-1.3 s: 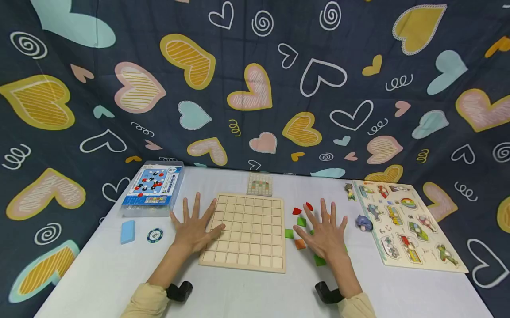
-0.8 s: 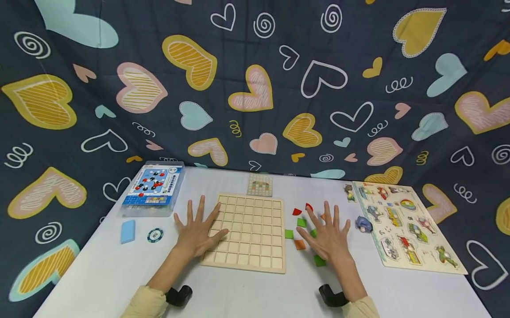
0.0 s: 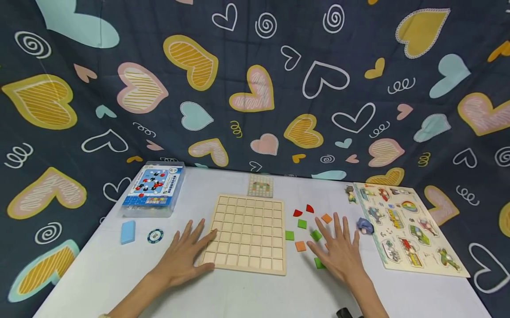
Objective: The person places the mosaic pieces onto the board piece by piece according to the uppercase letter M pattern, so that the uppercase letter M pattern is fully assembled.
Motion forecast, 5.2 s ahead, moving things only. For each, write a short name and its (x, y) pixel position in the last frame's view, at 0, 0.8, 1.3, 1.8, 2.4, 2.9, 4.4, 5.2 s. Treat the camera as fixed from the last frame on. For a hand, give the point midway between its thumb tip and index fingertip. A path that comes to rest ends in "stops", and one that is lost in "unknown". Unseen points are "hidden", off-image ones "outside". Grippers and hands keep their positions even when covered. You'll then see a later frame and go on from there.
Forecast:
red quarter-circle tile: (310, 208) (310, 208) (310, 208) (309, 207) (305, 202) (307, 202) (246, 212) (228, 218)
right hand: (309, 230) (310, 215) (315, 205) (311, 203) (306, 201) (307, 201) (246, 212) (228, 217)

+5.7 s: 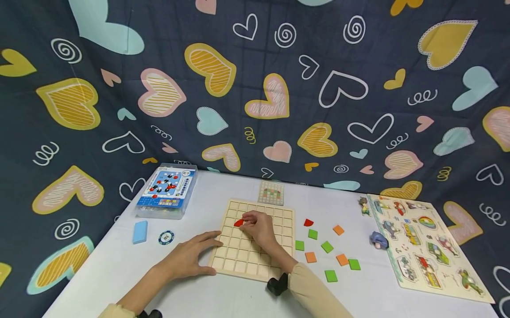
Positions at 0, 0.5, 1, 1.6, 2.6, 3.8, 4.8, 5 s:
green square tile: (355, 264) (355, 264) (355, 264) (355, 264) (343, 251) (265, 227) (248, 224) (248, 225)
right hand: (238, 223) (265, 220) (317, 233) (353, 260) (343, 251) (264, 227) (247, 224) (249, 224)

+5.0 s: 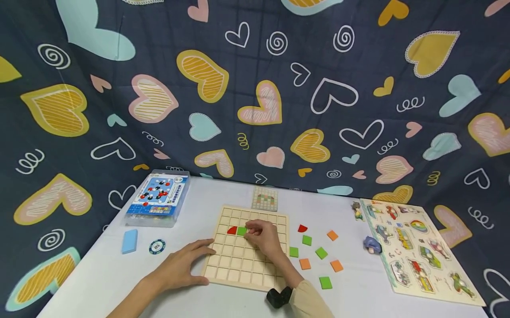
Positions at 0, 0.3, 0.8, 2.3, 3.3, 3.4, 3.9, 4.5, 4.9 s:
orange square tile: (332, 235) (332, 235) (332, 235) (330, 235) (296, 234) (291, 233) (266, 233) (257, 233) (254, 233)
right hand: (242, 230) (254, 227) (297, 236) (331, 235) (296, 235) (290, 234) (266, 232) (256, 233) (254, 232)

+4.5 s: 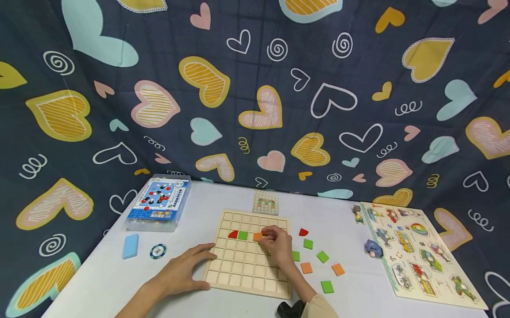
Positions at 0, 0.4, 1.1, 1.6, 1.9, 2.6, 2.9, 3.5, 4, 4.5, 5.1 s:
green square tile: (328, 287) (328, 287) (328, 287) (328, 287) (328, 287) (328, 287) (328, 287) (328, 287) (327, 286) (323, 278) (286, 251)
right hand: (257, 236) (255, 235) (266, 233) (312, 246) (337, 260) (337, 268) (338, 267) (340, 272) (328, 286) (323, 279) (287, 251)

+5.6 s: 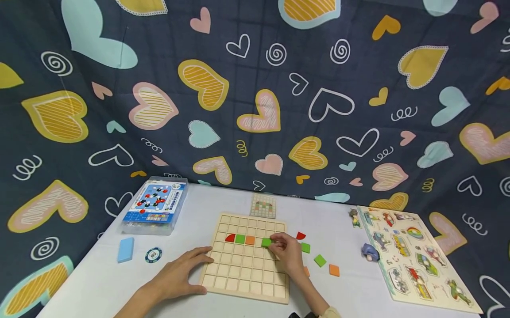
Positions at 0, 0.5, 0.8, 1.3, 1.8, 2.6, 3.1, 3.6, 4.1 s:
red quarter-circle tile: (300, 236) (300, 236) (300, 236) hidden hidden (318, 233) (312, 230) (311, 229) (306, 232)
right hand: (267, 243) (261, 241) (260, 241) (273, 236) (293, 233) (321, 235) (311, 231) (311, 230) (305, 234)

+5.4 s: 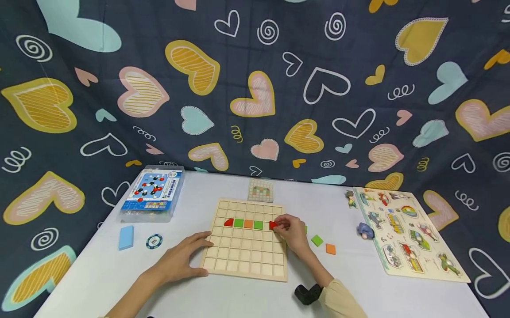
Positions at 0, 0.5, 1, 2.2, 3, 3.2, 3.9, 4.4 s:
green square tile: (305, 230) (305, 230) (305, 230) (305, 230) (305, 226) (303, 227) (280, 231) (259, 233)
right hand: (272, 225) (267, 226) (269, 225) (312, 231) (305, 226) (304, 226) (281, 230) (260, 232)

